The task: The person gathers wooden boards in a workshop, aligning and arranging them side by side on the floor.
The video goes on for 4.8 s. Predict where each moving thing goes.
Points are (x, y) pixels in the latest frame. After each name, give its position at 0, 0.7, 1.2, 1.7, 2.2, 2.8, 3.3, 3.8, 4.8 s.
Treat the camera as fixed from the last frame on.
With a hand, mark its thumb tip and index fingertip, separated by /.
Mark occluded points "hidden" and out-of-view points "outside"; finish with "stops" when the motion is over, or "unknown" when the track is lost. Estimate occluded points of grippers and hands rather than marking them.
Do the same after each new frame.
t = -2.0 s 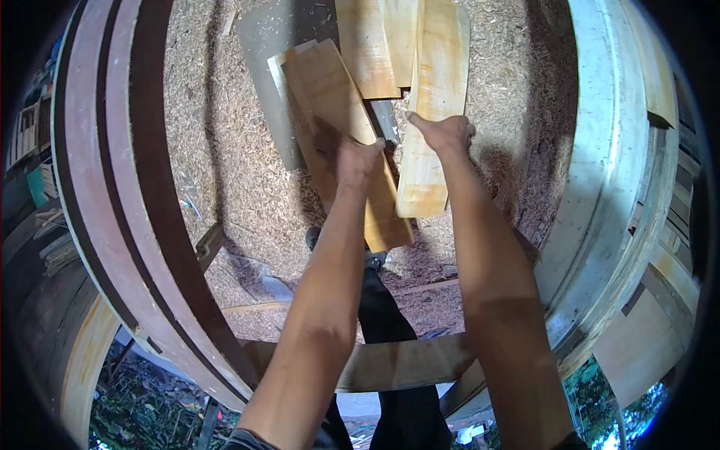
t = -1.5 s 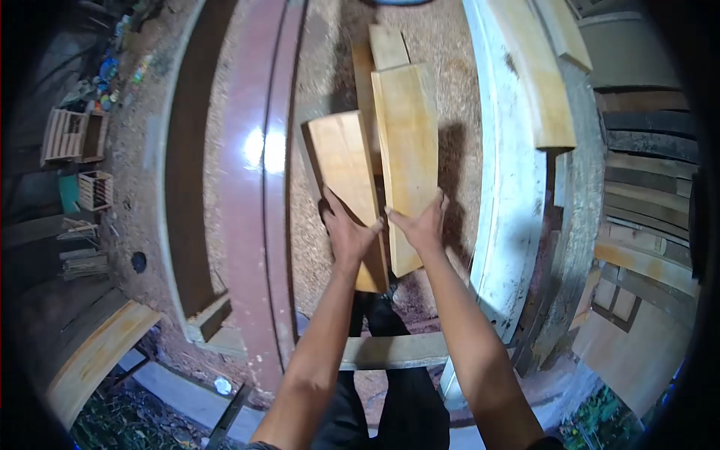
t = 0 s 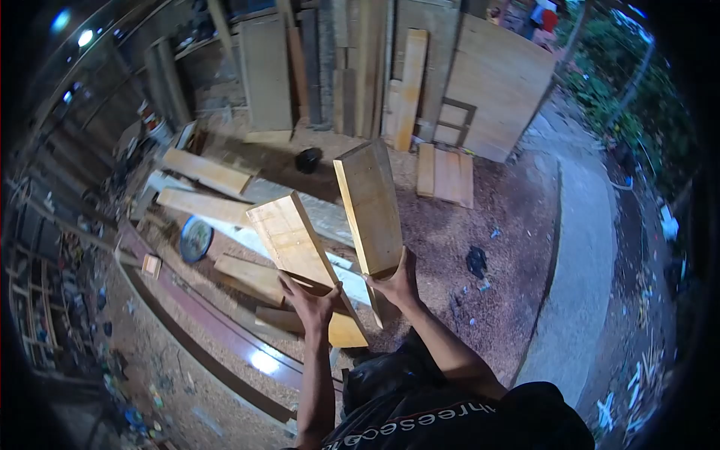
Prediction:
yellowish wooden board: (304, 264) (428, 187) (444, 147) (444, 125) (440, 136) (423, 168) (421, 173) (432, 165) (427, 162)
yellowish wooden board: (372, 228) (513, 184) (511, 148) (499, 120) (477, 126) (445, 167) (440, 162) (446, 152) (439, 169)
left hand: (339, 289)/(277, 272) (469, 198)/(431, 165) (475, 149)/(447, 117) (469, 119)/(444, 94) (457, 128)/(439, 110) (436, 162)/(421, 150) (432, 166)/(419, 155) (444, 161)/(429, 149) (448, 171)/(443, 170)
right hand: (366, 279)/(403, 245) (497, 210)/(519, 201) (498, 165)/(515, 162) (489, 129)/(504, 133) (468, 135)/(483, 140) (437, 174)/(451, 176) (432, 169)/(447, 172) (440, 170)/(447, 166) (447, 176)/(460, 177)

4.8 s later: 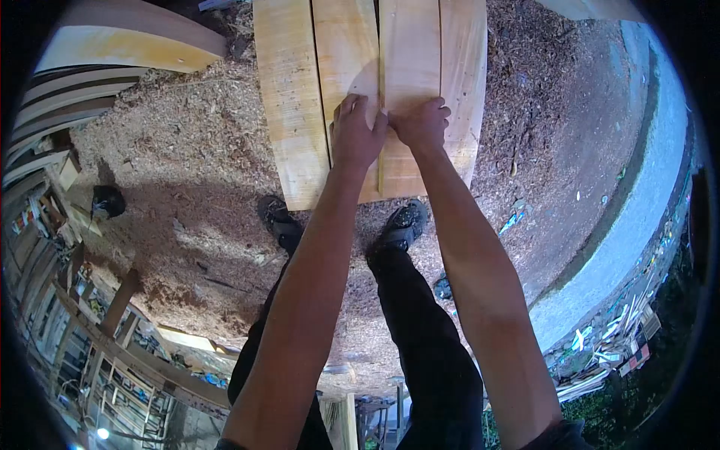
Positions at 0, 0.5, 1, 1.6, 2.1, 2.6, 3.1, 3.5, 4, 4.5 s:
left hand: (382, 112)/(363, 98) (383, 118)/(364, 101) (362, 185)/(345, 156) outside/(249, 433) outside outside outside outside outside outside
right hand: (384, 117)/(438, 106) (400, 128)/(441, 102) (408, 180)/(436, 147) outside outside outside outside outside outside outside

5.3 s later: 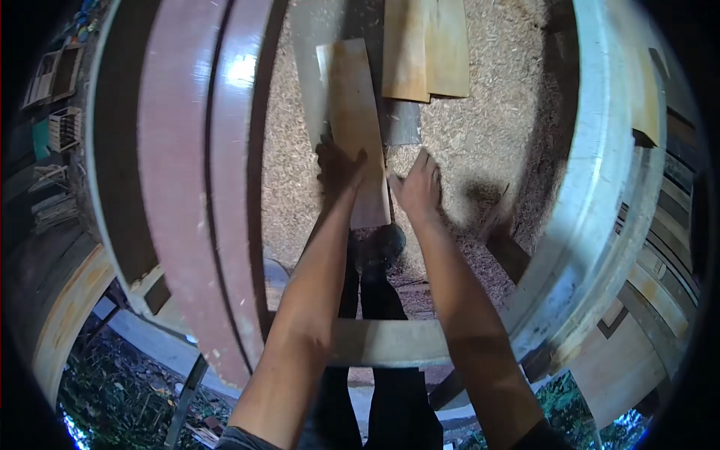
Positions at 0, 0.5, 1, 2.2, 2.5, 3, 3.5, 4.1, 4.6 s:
pale orange-stained wooden board: (354, 133) (355, 125) (356, 130) (381, 152) (426, 252) hidden hidden outside outside
pale wooden board: (448, 43) (443, 49) (442, 60) (525, 91) hidden hidden hidden outside outside
left hand: (367, 152)/(323, 137) (381, 117)/(324, 99) (379, 130)/(329, 104) (432, 199)/(329, 111) (498, 356)/(255, 153) unknown
right hand: (391, 175)/(426, 150) (424, 61)/(471, 54) (416, 104)/(465, 93) (477, 158)/(518, 125) (626, 368)/(653, 222) unknown

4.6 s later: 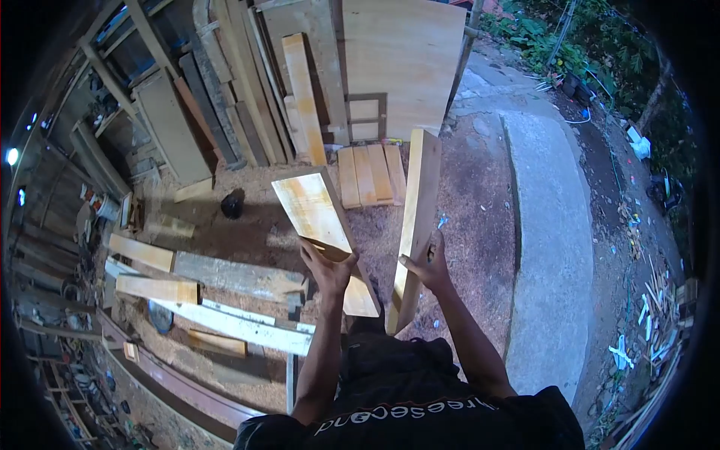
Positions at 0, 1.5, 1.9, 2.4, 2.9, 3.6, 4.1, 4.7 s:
pale orange-stained wooden board: (326, 240) (366, 138) (371, 162) (366, 172) (365, 171) (353, 169) (348, 170) (349, 173)
pale wooden board: (414, 228) (408, 144) (399, 166) stops
left hand: (356, 255)/(297, 236) (380, 142)/(354, 133) (381, 165)/(364, 157) (377, 173)/(358, 168) (373, 172)/(355, 165) (361, 166)/(342, 164) (353, 165)/(338, 160) (341, 176)/(340, 176)
right hand: (403, 257)/(437, 228) (401, 153)/(417, 145) (392, 170)/(405, 165) (389, 172)/(401, 164) (379, 169)/(382, 163) (356, 179)/(366, 174) (349, 176)/(359, 171) (352, 173)/(353, 170)

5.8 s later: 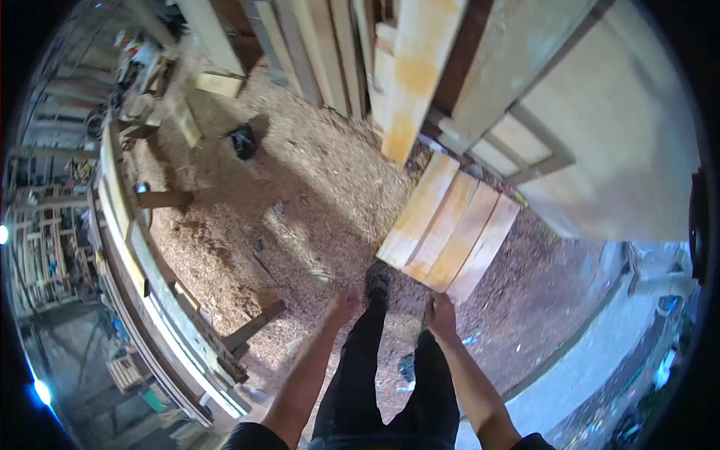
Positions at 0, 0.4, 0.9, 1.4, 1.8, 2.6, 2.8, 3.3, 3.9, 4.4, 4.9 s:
orange-tan wooden board: hidden hidden hidden (176, 285) (176, 285) (176, 285) (176, 285) (176, 285) (176, 285) (176, 285) (186, 302)
left hand: (356, 297)/(352, 292) (342, 394)/(339, 383) outside outside outside outside outside (185, 435)/(187, 432) (169, 373)/(172, 373) (188, 313)/(191, 310) (201, 325)/(204, 322)
right hand: (429, 300)/(431, 295) (422, 377)/(426, 371) outside/(371, 446) outside (262, 439)/(262, 432) (211, 431)/(211, 426) (206, 432)/(207, 428) (188, 432)/(188, 427) (172, 360)/(174, 357) (192, 307)/(193, 297) (201, 323)/(198, 307)

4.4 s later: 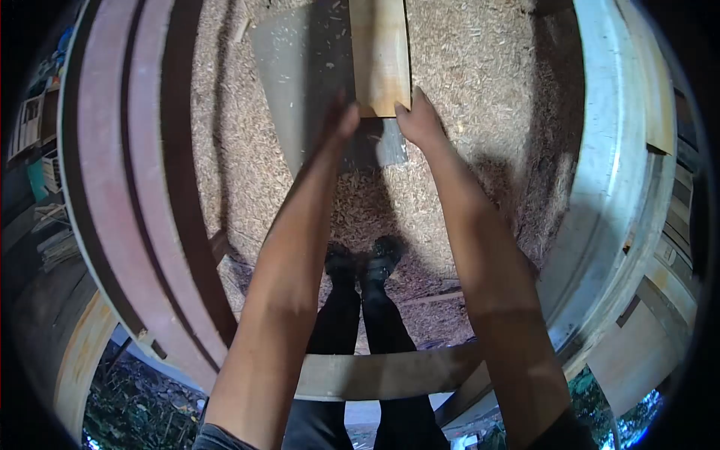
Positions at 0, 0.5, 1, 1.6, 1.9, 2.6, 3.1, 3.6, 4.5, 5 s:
orange-tan wooden board: (380, 51) (388, 76) (392, 101) (425, 221) hidden hidden outside outside (595, 396) (592, 343)
left hand: (356, 99)/(347, 90) (366, 155)/(362, 149) (356, 80)/(391, 48) (343, 239)/(486, 195) unknown
right hand: (395, 106)/(416, 90) (384, 158)/(437, 135) (422, 156)/(435, 149) (368, 377)/(470, 326) outside outside outside outside (580, 407)/(583, 403) (584, 355)/(581, 351)

